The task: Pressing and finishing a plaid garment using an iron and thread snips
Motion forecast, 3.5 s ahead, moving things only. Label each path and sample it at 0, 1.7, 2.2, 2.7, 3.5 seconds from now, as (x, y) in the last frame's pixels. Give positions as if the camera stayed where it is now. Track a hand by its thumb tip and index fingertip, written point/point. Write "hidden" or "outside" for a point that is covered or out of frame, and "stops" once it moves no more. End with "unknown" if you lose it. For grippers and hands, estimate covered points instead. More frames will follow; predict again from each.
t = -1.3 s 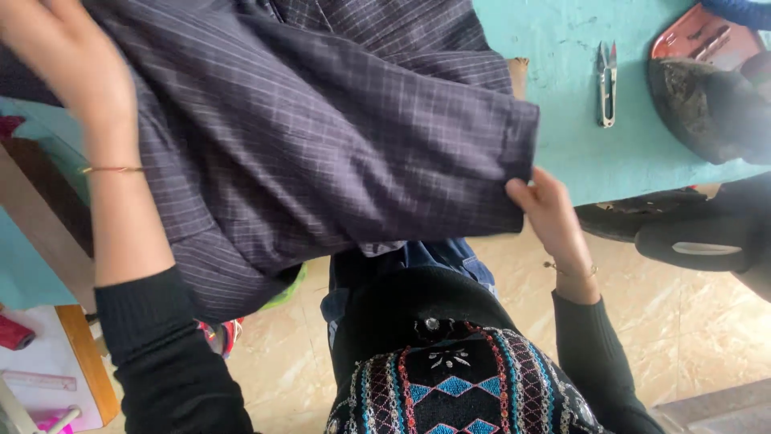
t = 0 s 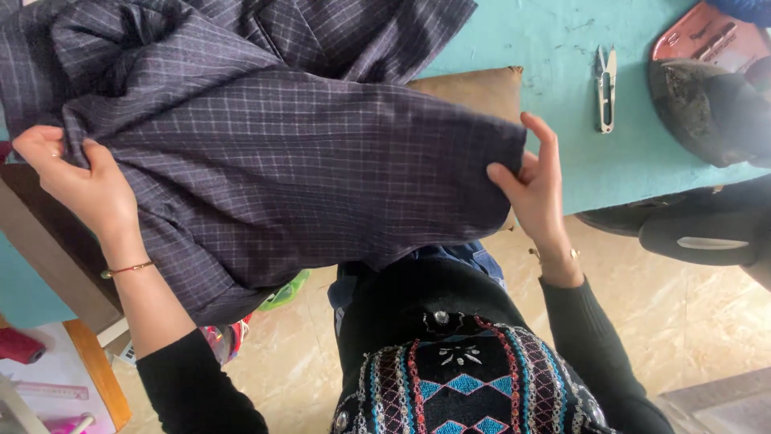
dark purple plaid garment: (277, 151) (285, 172) (283, 169) (286, 171) (288, 165)
steam iron with red button: (717, 111) (672, 131) (486, 122) (519, 148) (526, 103)
left hand: (83, 155)/(59, 142) (145, 143)/(106, 148) (136, 132)/(115, 146) (143, 132)/(119, 145) (142, 129)/(118, 140)
right hand: (496, 164)/(521, 122) (668, 122)/(684, 98) (431, 147)/(469, 107) (484, 174)/(522, 138) (488, 98)/(526, 75)

